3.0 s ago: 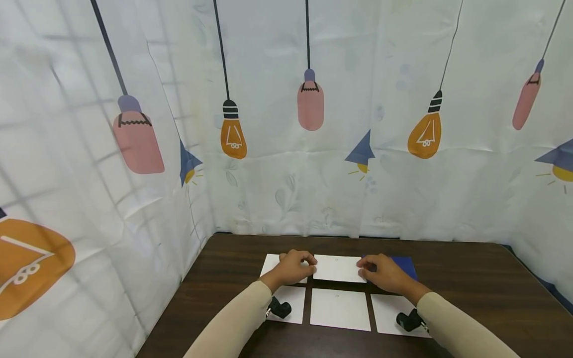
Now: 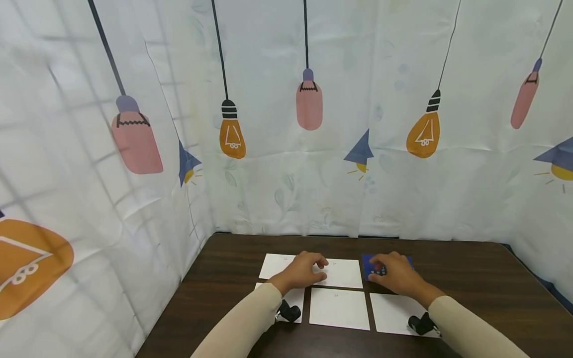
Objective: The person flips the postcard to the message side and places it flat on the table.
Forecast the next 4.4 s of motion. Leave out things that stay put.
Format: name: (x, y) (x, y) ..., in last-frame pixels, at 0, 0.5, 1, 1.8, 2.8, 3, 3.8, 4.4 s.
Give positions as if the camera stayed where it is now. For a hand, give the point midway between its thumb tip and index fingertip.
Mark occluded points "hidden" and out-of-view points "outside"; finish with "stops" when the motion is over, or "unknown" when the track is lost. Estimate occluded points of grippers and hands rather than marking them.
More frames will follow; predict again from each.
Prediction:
left hand: (319, 274) (328, 275) (335, 274) (346, 268) (358, 267) stops
right hand: (363, 275) (373, 272) (385, 272) (400, 272) stops

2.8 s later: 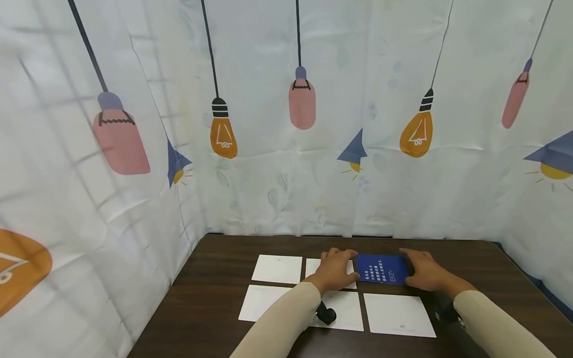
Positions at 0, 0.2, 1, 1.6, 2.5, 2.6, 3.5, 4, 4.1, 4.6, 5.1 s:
left hand: (352, 268) (355, 268) (354, 267) (354, 264) (353, 258) (353, 259) (357, 265) (356, 270) (356, 270) (359, 275) (360, 279)
right hand: (398, 268) (397, 269) (394, 267) (395, 268) (403, 263) (405, 268) (407, 268) (408, 273) (408, 274) (406, 277) (405, 280)

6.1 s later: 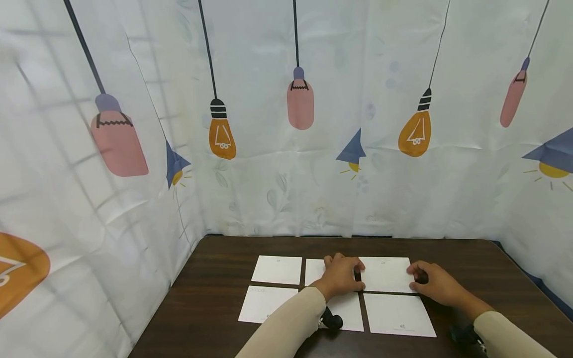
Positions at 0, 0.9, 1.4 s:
left hand: (358, 282) (355, 275) (338, 264)

